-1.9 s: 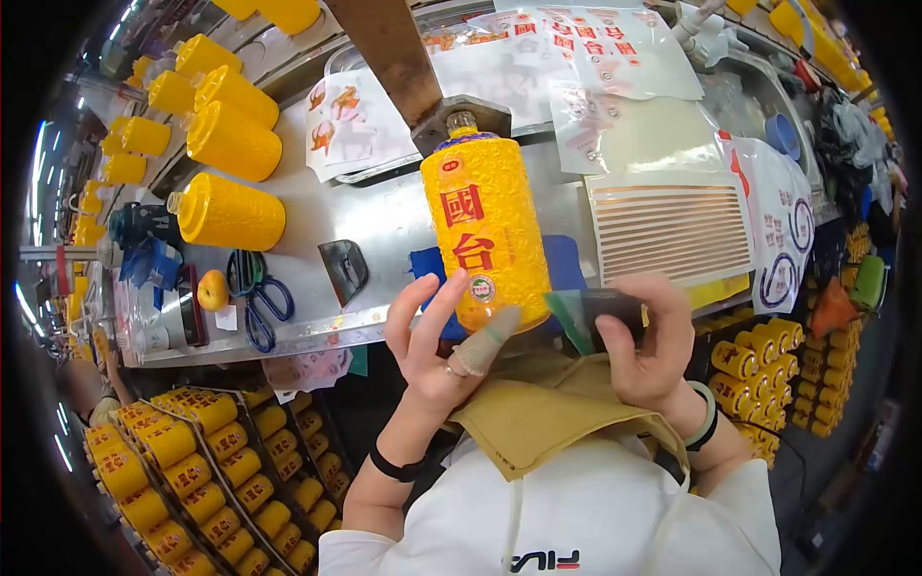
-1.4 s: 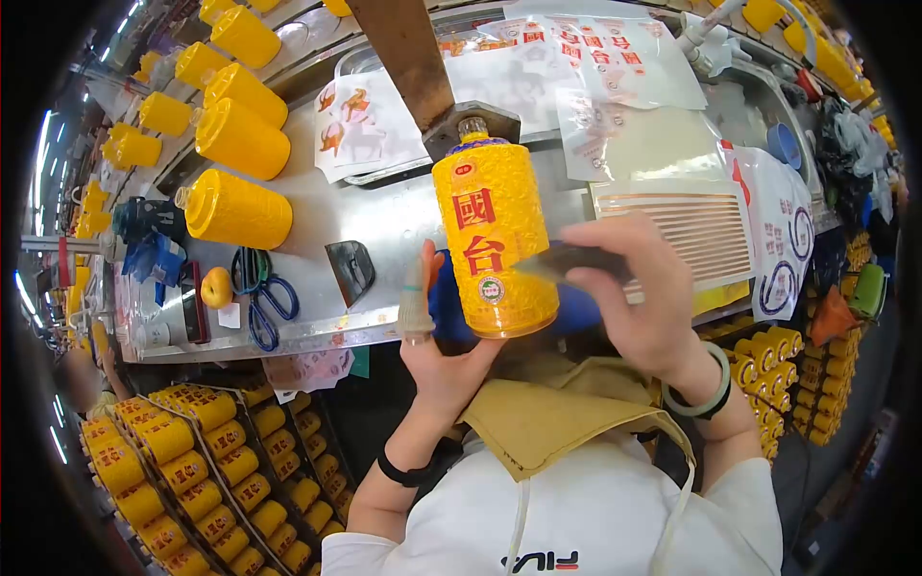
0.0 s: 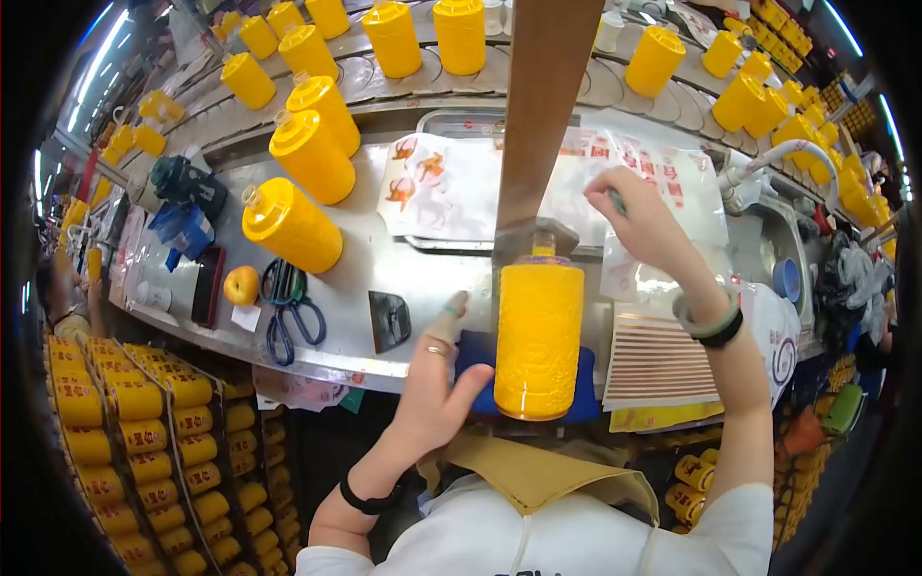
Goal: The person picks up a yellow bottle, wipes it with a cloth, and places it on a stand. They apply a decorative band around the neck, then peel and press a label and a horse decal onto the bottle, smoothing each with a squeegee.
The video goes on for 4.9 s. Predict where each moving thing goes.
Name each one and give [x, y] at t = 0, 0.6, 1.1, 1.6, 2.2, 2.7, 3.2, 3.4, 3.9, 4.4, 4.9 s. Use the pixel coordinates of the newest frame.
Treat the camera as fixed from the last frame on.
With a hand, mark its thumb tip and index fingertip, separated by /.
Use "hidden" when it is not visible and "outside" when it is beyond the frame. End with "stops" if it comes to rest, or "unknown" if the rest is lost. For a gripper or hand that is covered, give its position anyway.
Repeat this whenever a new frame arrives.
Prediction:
green-edged black squeegee: [617, 202] [594, 156] [600, 138] [608, 111] [862, 308] [838, 359] [819, 390] [809, 301] [741, 244] [593, 154] [614, 176]
white cover paper sheet: [568, 194] [568, 194] [576, 187] [615, 176] [812, 296] [813, 414] hidden hidden hidden hidden hidden
left hand: [492, 375]/[461, 301] [455, 327]/[442, 274] [446, 330]/[432, 279] [456, 346]/[445, 291] [454, 358]/[448, 307] [480, 347]/[477, 297] [486, 342]/[488, 294] [489, 344]/[486, 296] [451, 328]/[442, 283] unknown
right hand: [599, 199]/[600, 192] [598, 179]/[597, 154] [594, 162]/[598, 153] [595, 125]/[595, 121] [847, 297]/[842, 293] [809, 441]/[815, 431] [817, 374]/[817, 367] [801, 286]/[794, 282] [735, 223]/[730, 222] [583, 174]/[589, 165] [578, 172]/[588, 159]

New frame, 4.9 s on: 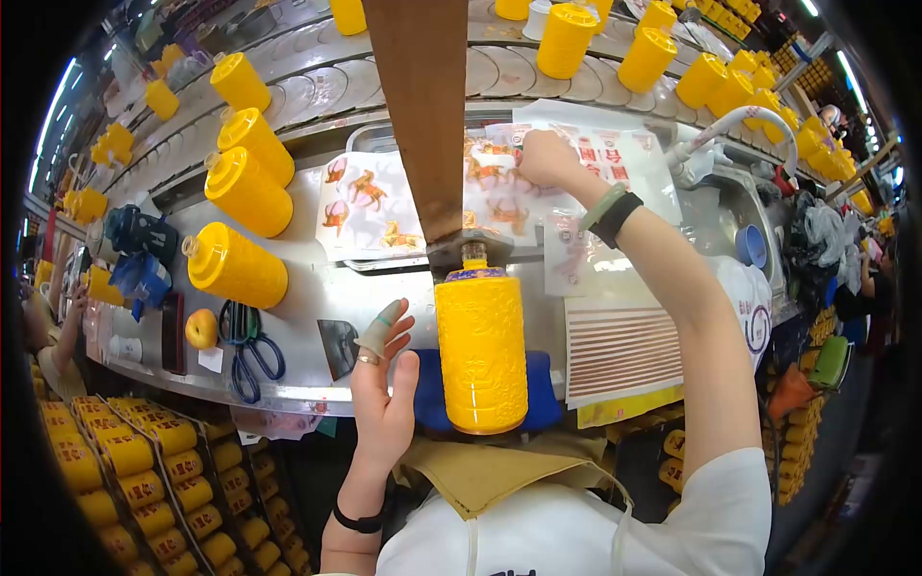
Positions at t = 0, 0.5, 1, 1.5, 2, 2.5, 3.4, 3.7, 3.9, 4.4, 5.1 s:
green-edged black squeegee: [546, 171] [581, 218] [518, 326] [556, 329] [555, 329] [555, 330] [554, 329] [553, 329] [552, 329] [549, 328] [482, 298]
horse decal: hidden [510, 223] [482, 340] stops
left hand: [410, 354]/[396, 305] [487, 367]/[447, 290] [464, 344]/[434, 284] [456, 339]/[435, 286] [458, 339]/[433, 285] unknown
right hand: [514, 170]/[523, 155] [563, 214]/[545, 197] [490, 326]/[483, 293] [507, 329]/[517, 317] [508, 334]/[516, 316] [511, 333]/[518, 317] [508, 335]/[519, 315] [504, 337]/[518, 316] [507, 336]/[518, 316] [501, 335]/[520, 320] [516, 300]/[478, 274]

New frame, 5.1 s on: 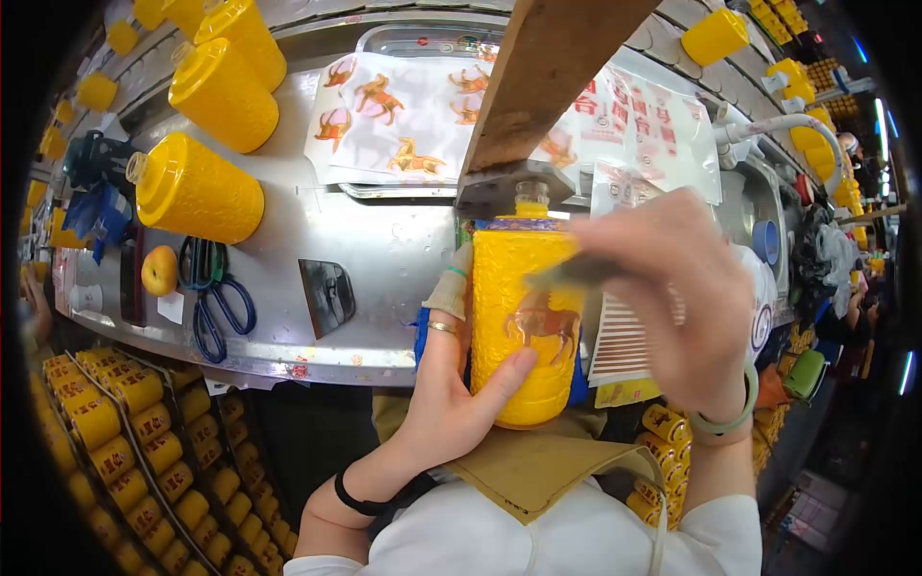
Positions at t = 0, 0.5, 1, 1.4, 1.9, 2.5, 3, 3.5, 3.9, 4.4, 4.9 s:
green-edged black squeegee: [579, 271] [563, 372] [642, 313] [592, 331] [599, 330] [627, 318] [598, 258] [573, 301] [568, 323] [545, 396] [633, 294]
horse decal: [543, 320] [543, 315] [533, 317] [506, 317] [535, 313] [531, 311] [543, 316] [554, 318] [544, 297] [528, 314] [532, 316]
left hand: [532, 355]/[477, 249] [487, 386]/[444, 260] [527, 390]/[519, 314] [519, 398]/[497, 307] [515, 393]/[526, 317] [538, 391]/[557, 326] [524, 397]/[490, 312] [531, 408]/[484, 321] [527, 401]/[477, 314] [519, 403]/[467, 308] [537, 399]/[514, 316]
right hand: [618, 278]/[590, 237] [574, 412]/[551, 423] [660, 296]/[671, 257] [606, 312]/[615, 287] [614, 307]/[614, 287] [638, 301]/[637, 276] [605, 272]/[605, 228] [610, 350]/[586, 336] [588, 374]/[565, 380] [562, 419]/[547, 429] [617, 315]/[631, 259]

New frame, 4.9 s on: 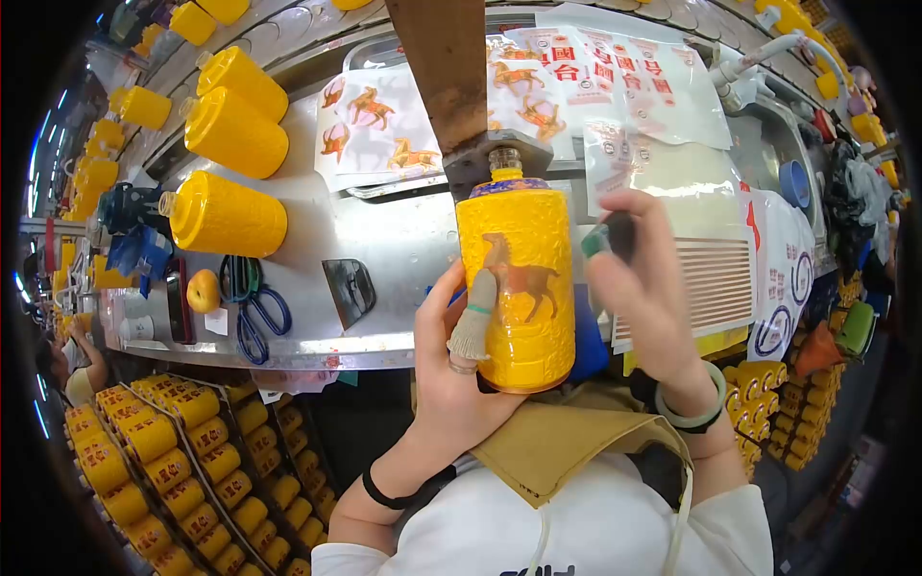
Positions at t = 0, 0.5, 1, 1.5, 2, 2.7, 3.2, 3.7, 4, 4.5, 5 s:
green-edged black squeegee: [609, 239] [584, 246] [592, 239] [608, 253] [606, 258] [560, 215] [543, 194] [592, 243] [628, 278] [602, 290] [601, 262]
horse decal: [519, 278] [509, 273] [515, 277] [503, 279] [497, 280] [550, 270] [527, 276] [515, 277] [511, 279] [502, 279] [512, 273]
left hand: [542, 365]/[490, 276] [526, 359]/[491, 287] [538, 361]/[497, 284] [534, 367]/[500, 283] [536, 358]/[525, 287] [523, 363]/[475, 274] [521, 376]/[460, 273] [541, 383]/[486, 274] [549, 375]/[501, 271] [541, 356]/[529, 282] [523, 355]/[474, 277]
right hand: [592, 262]/[604, 204] [510, 269]/[561, 204] [528, 254]/[565, 204] [558, 249]/[569, 233] [571, 252]/[572, 231] [583, 222]/[555, 176] [560, 248]/[551, 212] [601, 236]/[609, 191] [637, 260]/[649, 238] [610, 276]/[626, 246] [624, 257]/[619, 212]

